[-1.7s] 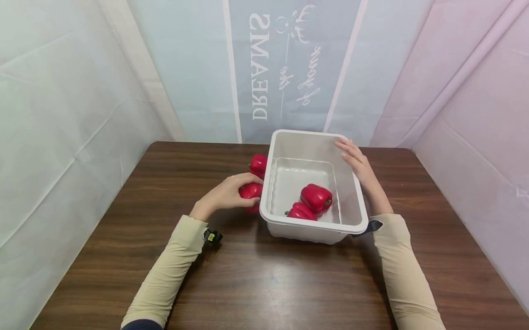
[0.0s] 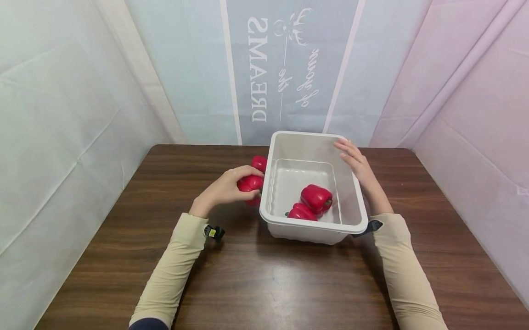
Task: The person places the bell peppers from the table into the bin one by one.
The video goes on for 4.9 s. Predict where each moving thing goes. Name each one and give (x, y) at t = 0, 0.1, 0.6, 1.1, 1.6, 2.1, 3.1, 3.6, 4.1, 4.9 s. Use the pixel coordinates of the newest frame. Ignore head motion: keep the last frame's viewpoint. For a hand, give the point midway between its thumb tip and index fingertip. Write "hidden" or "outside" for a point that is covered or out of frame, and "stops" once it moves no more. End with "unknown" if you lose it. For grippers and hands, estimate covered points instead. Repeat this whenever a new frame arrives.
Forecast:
red bell pepper: (250, 188) (250, 187) (250, 183) (249, 182) (248, 180) (248, 178) (250, 175) (250, 174) (250, 173) (251, 170)
left hand: (263, 186) (263, 185) (262, 181) (260, 178) (261, 176) (260, 174) (262, 171) (262, 170) (262, 168) (263, 166)

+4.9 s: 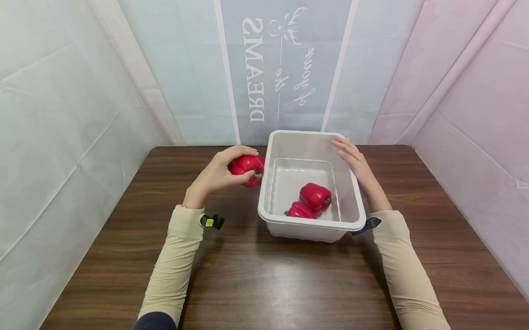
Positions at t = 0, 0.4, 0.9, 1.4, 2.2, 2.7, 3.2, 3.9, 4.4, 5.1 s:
red bell pepper: (246, 170) (247, 169) (249, 169) (251, 168) (253, 168) (254, 166) (255, 166) (256, 167) (260, 166) (264, 164)
left hand: (258, 165) (258, 163) (261, 163) (264, 163) (264, 161) (266, 160) (266, 160) (267, 160) (271, 161) (276, 158)

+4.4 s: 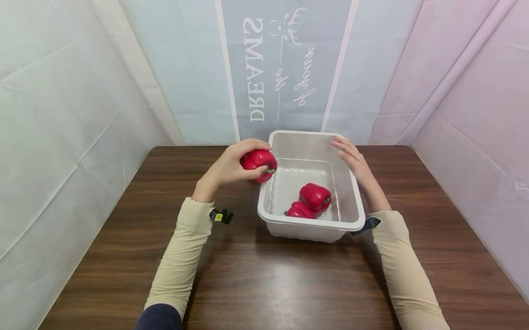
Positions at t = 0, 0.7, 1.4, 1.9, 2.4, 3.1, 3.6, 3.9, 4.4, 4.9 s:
red bell pepper: (260, 165) (262, 159) (268, 160) (274, 163) (277, 165) (282, 167) (284, 167) (286, 170) (288, 171) (291, 171)
left hand: (270, 159) (275, 157) (280, 158) (285, 161) (289, 162) (293, 165) (295, 167) (296, 167) (297, 169) (300, 171)

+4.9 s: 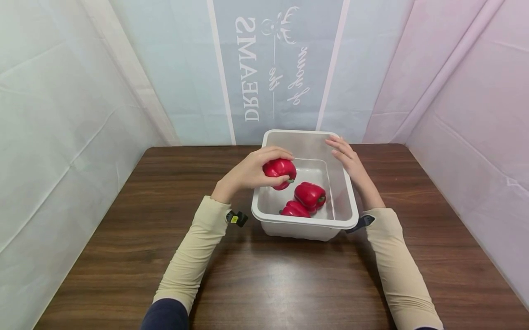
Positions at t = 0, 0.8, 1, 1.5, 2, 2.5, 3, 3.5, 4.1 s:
left hand: (293, 171) (295, 173) (294, 169) (289, 166) (283, 163) (276, 160) (270, 157) (263, 156) (258, 157)

